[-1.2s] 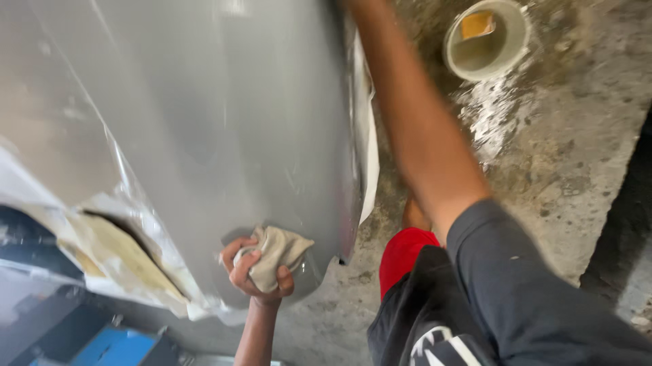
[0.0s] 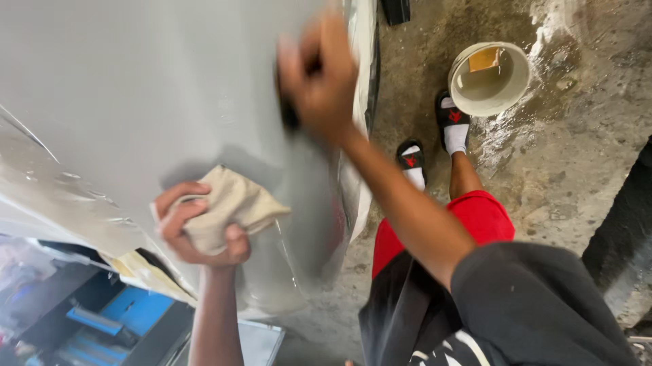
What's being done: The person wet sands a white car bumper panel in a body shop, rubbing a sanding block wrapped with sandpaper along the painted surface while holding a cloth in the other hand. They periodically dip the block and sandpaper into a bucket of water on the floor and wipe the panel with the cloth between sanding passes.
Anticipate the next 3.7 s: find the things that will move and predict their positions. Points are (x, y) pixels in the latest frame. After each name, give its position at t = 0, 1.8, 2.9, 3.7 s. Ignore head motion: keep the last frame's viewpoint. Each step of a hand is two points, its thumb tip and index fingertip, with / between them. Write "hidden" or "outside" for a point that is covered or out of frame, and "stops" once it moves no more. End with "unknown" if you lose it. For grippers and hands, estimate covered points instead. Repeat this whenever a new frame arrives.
crumpled beige cloth: (230, 208) (245, 172) (422, 192) (429, 181)
sanding block wrapped in yellow sandpaper: (292, 89) (304, 72) (452, 130) (456, 122)
left hand: (235, 217)/(194, 202) (263, 175)/(239, 158) (430, 176)/(440, 163) (438, 171)/(444, 155)
right hand: (285, 49)/(300, 66) (287, 51)/(317, 9) (471, 122)/(470, 81) (472, 107)/(478, 74)

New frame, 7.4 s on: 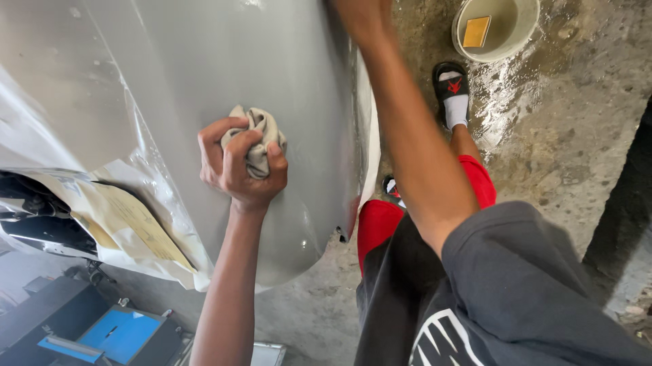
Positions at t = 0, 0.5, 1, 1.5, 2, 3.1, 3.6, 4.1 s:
crumpled beige cloth: (255, 139) (257, 135) (241, 143) (244, 151) (246, 159) (261, 121) (259, 123) (255, 123)
sanding block wrapped in yellow sandpaper: hidden hidden (433, 107) (485, 39) (482, 3) (336, 135) (346, 70) hidden
left hand: (270, 137)/(254, 134) (266, 135)/(255, 127) (247, 147)/(230, 140) unknown

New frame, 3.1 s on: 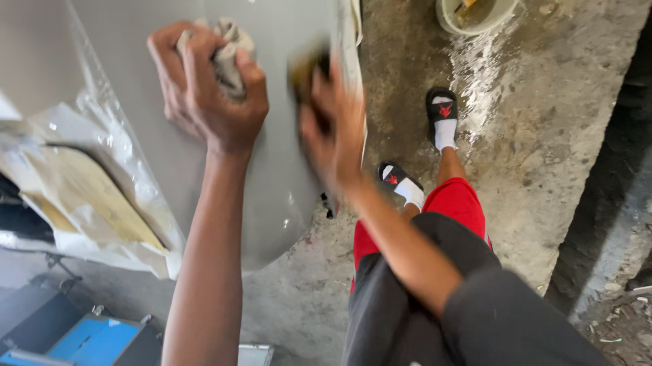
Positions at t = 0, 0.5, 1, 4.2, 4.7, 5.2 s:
sanding block wrapped in yellow sandpaper: (312, 86) (322, 17) hidden (329, 226) (333, 229) (341, 197)
right hand: (307, 95)/(317, 59) (311, 43)/(324, 20) (305, 21)/(317, 18) (322, 226)/(332, 206) (323, 228)/(333, 208) (330, 202)/(337, 180)

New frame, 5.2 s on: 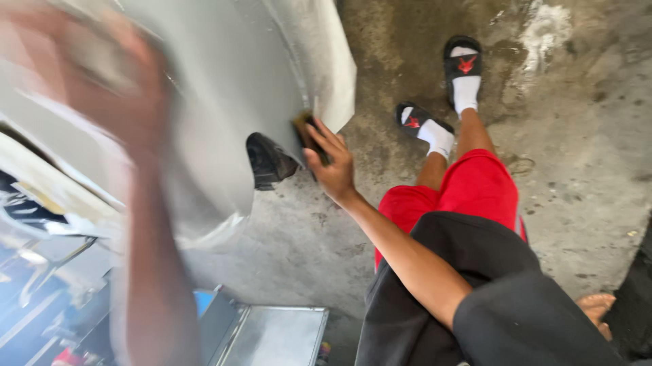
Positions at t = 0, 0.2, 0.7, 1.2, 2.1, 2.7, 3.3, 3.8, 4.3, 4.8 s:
crumpled beige cloth: hidden (268, 159) (274, 175) (212, 150) (219, 145) stops
sanding block wrapped in yellow sandpaper: (310, 137) (318, 161) (288, 111) (274, 82) (300, 118) (297, 79) (303, 81) (299, 85) (296, 90) (294, 90)
right hand: (297, 145)/(302, 118) (311, 159)/(316, 135) (282, 132)/(289, 104) (276, 117)/(282, 89) (294, 129)/(300, 101) (292, 97)/(298, 76) (292, 86)/(297, 69) (294, 112)/(300, 84) (296, 112)/(302, 85) (294, 119)/(299, 94)

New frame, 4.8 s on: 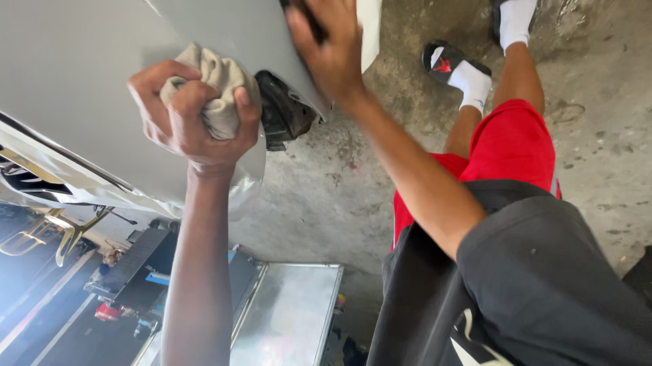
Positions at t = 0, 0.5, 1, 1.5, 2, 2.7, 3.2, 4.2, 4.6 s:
crumpled beige cloth: (212, 89) (211, 88) (217, 85) (228, 78) (237, 73) (255, 51) (245, 59) (225, 77) (223, 85)
sanding block wrapped in yellow sandpaper: (306, 18) (266, 5) (293, 37) (316, 38) (318, 31) (358, 52) (372, 66) (333, 71) (326, 88)
left hand: (239, 84)/(210, 92) (239, 80)/(212, 89) (247, 78)/(217, 82) (250, 86)/(228, 79) (256, 73)/(234, 66) (281, 62)/(248, 35) unknown
right hand: (308, 59)/(312, 23) (296, 74)/(295, 37) (303, 84)/(303, 46) (317, 73)/(317, 38) (321, 76)/(312, 47) (359, 94)/(339, 92) (368, 79)/(348, 81) (326, 93)/(317, 66) (320, 111)/(314, 81)

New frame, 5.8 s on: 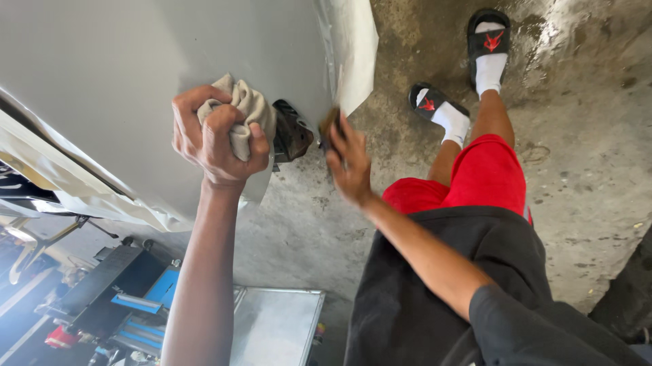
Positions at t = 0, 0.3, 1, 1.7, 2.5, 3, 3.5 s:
crumpled beige cloth: (239, 114) (237, 112) (237, 115) (237, 116) (229, 117) (227, 123) (230, 124)
sanding block wrapped in yellow sandpaper: (331, 132) (316, 52) (329, 129) (303, 188) (311, 176) (326, 75) (324, 121)
left hand: (252, 115)/(235, 113) (249, 117)/(233, 113) (250, 119)/(232, 118) (247, 117)/(229, 115) (237, 122)/(221, 116) (239, 126)/(221, 120) (238, 127)/(221, 124)
right hand: (326, 148)/(328, 118) (312, 61)/(317, 33) (328, 141)/(337, 115) (309, 206)/(311, 183) (311, 192)/(317, 167) (322, 101)/(329, 75) (326, 128)/(333, 102)

